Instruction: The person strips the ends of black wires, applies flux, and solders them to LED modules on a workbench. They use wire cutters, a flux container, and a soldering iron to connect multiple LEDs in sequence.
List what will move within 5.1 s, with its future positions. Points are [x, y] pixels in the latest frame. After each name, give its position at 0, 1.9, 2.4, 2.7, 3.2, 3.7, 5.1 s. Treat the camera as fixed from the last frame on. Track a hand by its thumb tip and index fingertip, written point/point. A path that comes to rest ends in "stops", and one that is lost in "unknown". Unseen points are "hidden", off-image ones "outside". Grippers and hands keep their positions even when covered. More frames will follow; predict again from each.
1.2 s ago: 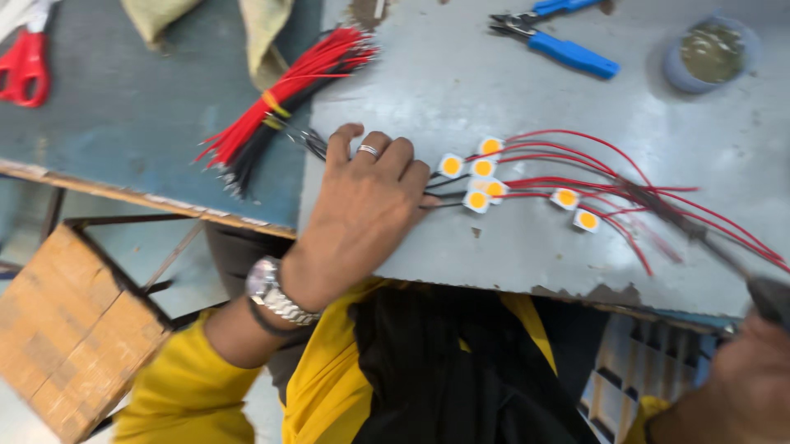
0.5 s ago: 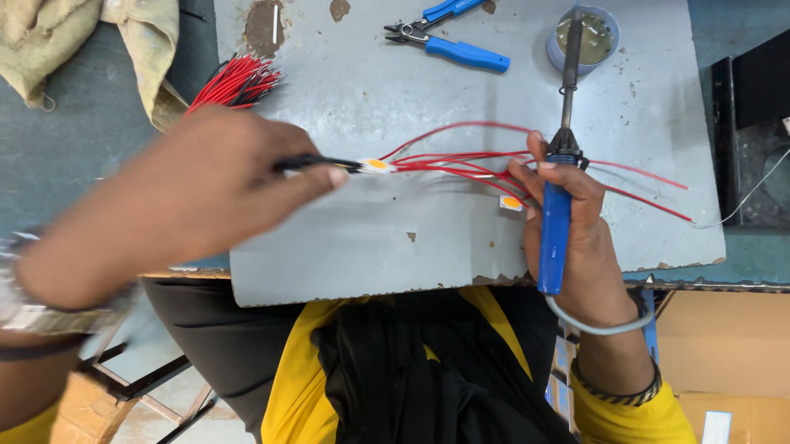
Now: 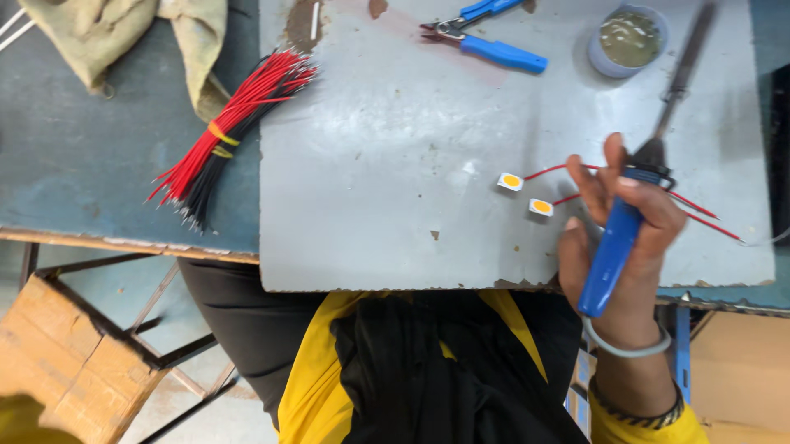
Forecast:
bundle of red and black wires: [230, 130] [227, 236] [314, 255] [313, 268] [398, 303] [381, 292] [372, 291]
left hand: [199, 49]/[192, 69] [246, 258]/[258, 230] [317, 262]/[330, 240] [322, 268]/[337, 244] [394, 295]/[418, 283] [370, 279]/[406, 273] [357, 275]/[392, 278]

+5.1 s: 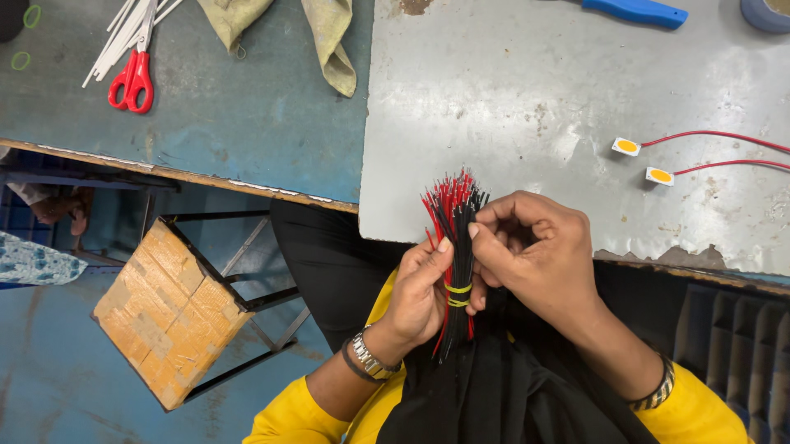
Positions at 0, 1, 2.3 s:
bundle of red and black wires: [456, 257] [448, 260] [333, 77]
pair of black wires: hidden [488, 243] [525, 131]
left hand: [443, 238]/[477, 247] [470, 252]/[475, 254] unknown
right hand: [476, 226]/[478, 227] [495, 237]/[498, 236] [655, 91]/[630, 106]

